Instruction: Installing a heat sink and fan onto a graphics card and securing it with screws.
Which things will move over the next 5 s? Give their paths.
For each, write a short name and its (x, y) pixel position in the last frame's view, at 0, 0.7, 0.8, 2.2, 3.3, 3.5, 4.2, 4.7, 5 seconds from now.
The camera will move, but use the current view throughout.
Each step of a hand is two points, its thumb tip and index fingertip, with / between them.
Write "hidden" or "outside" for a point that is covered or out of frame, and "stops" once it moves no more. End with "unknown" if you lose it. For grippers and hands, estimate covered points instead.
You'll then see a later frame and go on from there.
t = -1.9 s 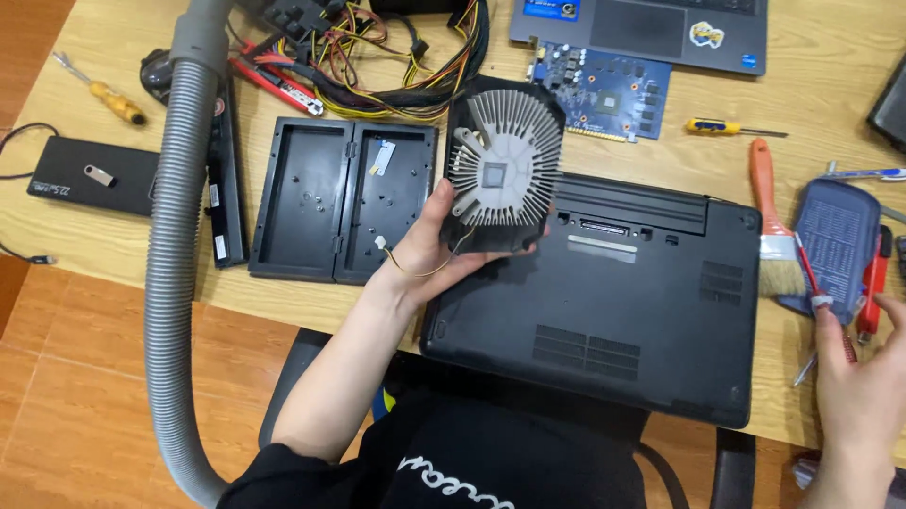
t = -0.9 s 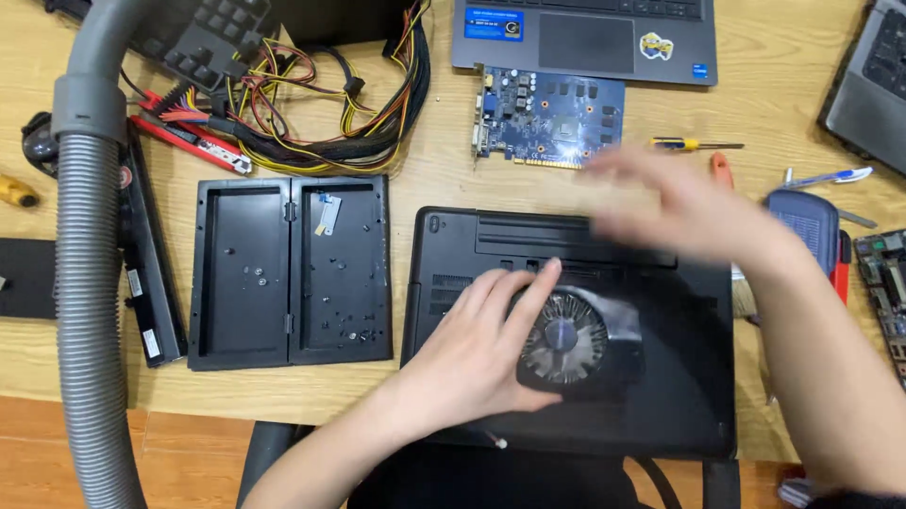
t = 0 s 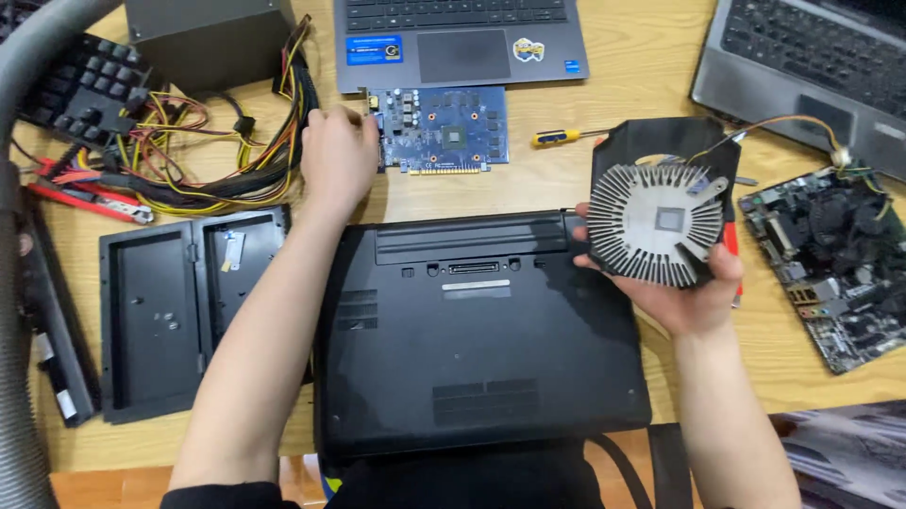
finned heat sink with black fan shroud: (662, 205) (694, 205) (691, 202) (458, 338) (450, 342) stops
blue graphics card: (439, 130) (435, 207) (435, 236) (371, 238) (488, 262) (499, 249) (553, 329) (583, 226) (579, 237)
left hand: (375, 123)/(350, 118) (314, 201)/(335, 188) (313, 226)/(347, 216) (311, 266)/(319, 235) (385, 296)/(394, 245) (350, 276)/(391, 237) (434, 330)/(463, 277) (395, 267)/(376, 251) (416, 276)/(417, 259)
right hand: (725, 254)/(615, 181) (770, 238)/(651, 157) (776, 232)/(655, 169) (486, 396)/(478, 350) (620, 264)/(510, 237) (634, 209)/(528, 243) (577, 342)/(541, 309) (644, 305)/(532, 212) (667, 294)/(535, 214)

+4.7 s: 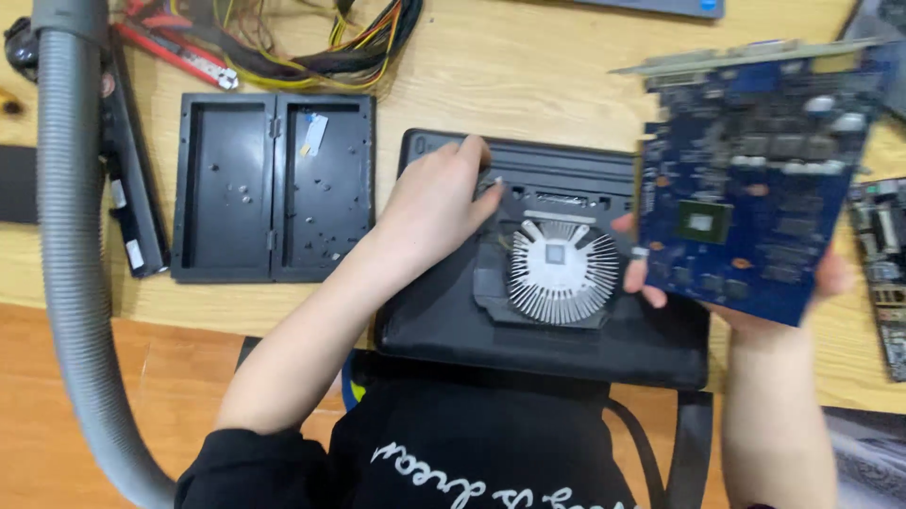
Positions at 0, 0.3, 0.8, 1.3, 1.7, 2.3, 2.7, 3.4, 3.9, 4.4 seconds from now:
blue graphics card: (743, 184) (731, 195) (686, 207) (640, 228) (617, 233) (578, 242) (575, 249) (598, 226) (596, 235) (633, 238)
left hand: (498, 185)/(480, 163) (530, 196)/(533, 179) (539, 182)/(547, 174) (534, 174)/(549, 175) (531, 172)/(544, 175) (534, 181)/(546, 164) (534, 181)/(547, 177) (531, 178)/(541, 183) (544, 185)/(548, 189) (540, 196)/(541, 200)
right hand: (833, 277)/(680, 157) (858, 272)/(681, 160) (788, 288)/(662, 171) (739, 304)/(622, 271) (686, 324)/(620, 229) (602, 353)/(602, 223) (594, 360)/(596, 234) (643, 329)/(612, 215) (655, 334)/(616, 218) (699, 314)/(614, 261)

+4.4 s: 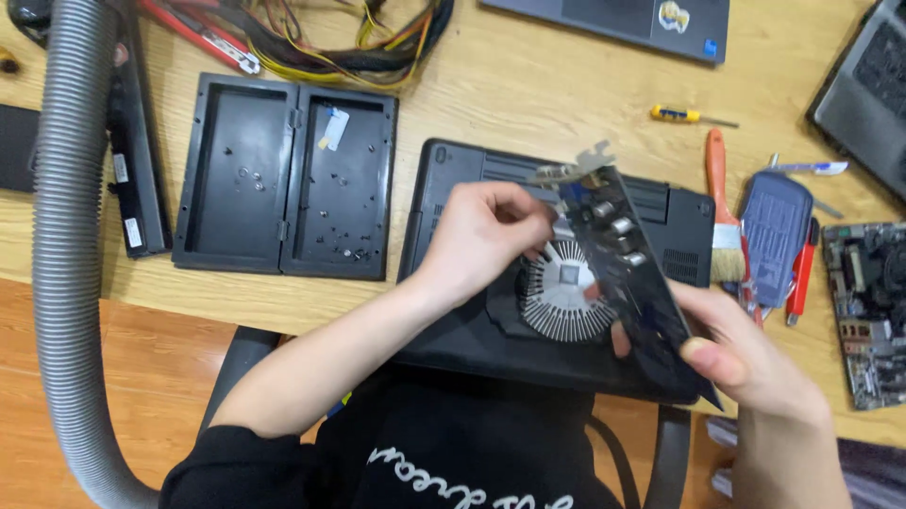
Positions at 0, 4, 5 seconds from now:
blue graphics card: (634, 276) (617, 334) (602, 261)
left hand: (547, 226)/(546, 230) (556, 275)/(557, 249) (555, 348)/(606, 188)
right hand: (698, 355)/(610, 294) (639, 396)/(587, 350) (583, 336)/(574, 206)

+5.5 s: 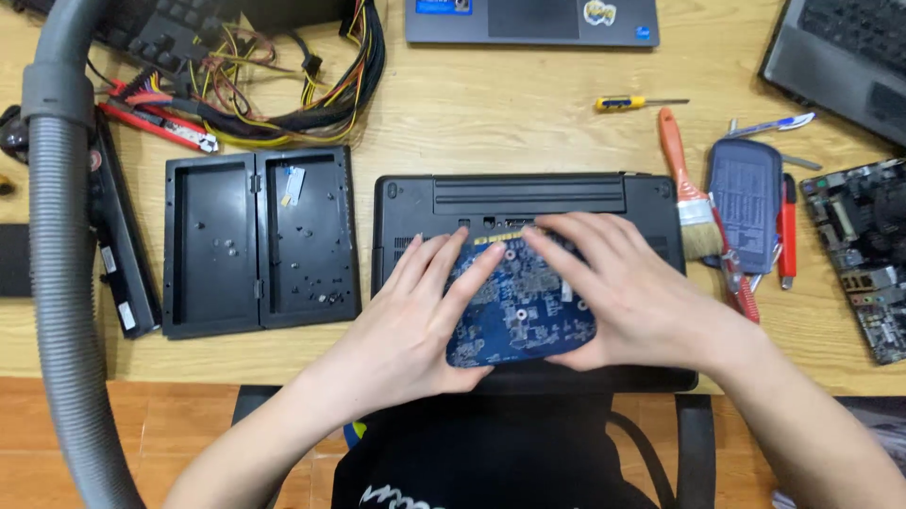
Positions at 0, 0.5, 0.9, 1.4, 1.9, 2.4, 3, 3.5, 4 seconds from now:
blue graphics card: (527, 297) (516, 290) (508, 287) (515, 282) (516, 264) (508, 280) stops
left hand: (484, 371)/(495, 242) (484, 366)/(483, 252) (473, 363)/(484, 266) (466, 357)/(473, 256) (464, 336)/(470, 224) (472, 364)/(484, 293) (467, 364)/(477, 298) stops
right hand: (554, 357)/(533, 228) (547, 358)/(534, 219) (541, 366)/(524, 224) (573, 356)/(554, 221) (586, 327)/(562, 201) (578, 347)/(548, 225) (582, 341)/(548, 233) (583, 346)/(549, 235) (583, 349)/(554, 225)

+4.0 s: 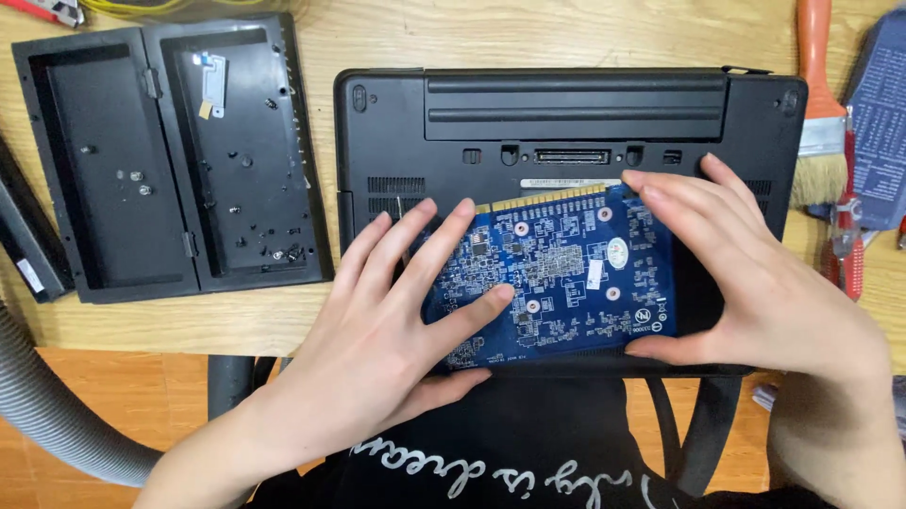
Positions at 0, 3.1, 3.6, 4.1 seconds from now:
left hand: (490, 385)/(507, 301) (99, 175)/(84, 152) (89, 190)/(53, 181) (48, 197)/(33, 198)

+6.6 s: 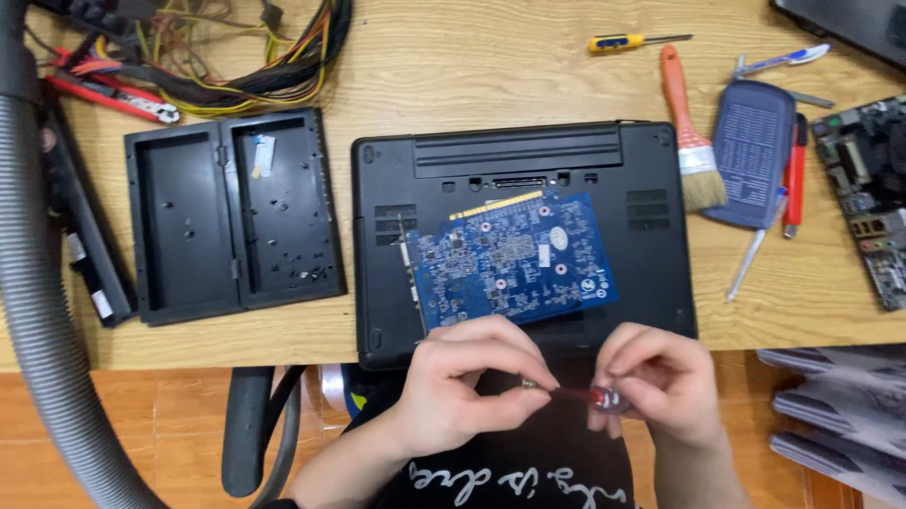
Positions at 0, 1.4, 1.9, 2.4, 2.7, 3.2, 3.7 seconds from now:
red screwdriver with clear and red handle: (600, 399) (655, 347) (788, 252) (735, 238) (707, 242) (675, 235) (658, 240)
small silver screw: (527, 382) (501, 365) (638, 269) (589, 277) (577, 276) (555, 268) (547, 260)
left hand: (538, 397)/(542, 379) (605, 382)/(614, 330) (519, 356)/(533, 262) (494, 343)/(527, 263) (495, 339)/(526, 261) (499, 335)/(523, 262) (498, 332)/(522, 261)
right hand: (630, 381)/(620, 369) (714, 371)/(701, 333) (836, 277)/(815, 261) (790, 228)/(760, 234) (767, 220)/(745, 237) (727, 227)/(714, 204) (686, 233)/(674, 210)

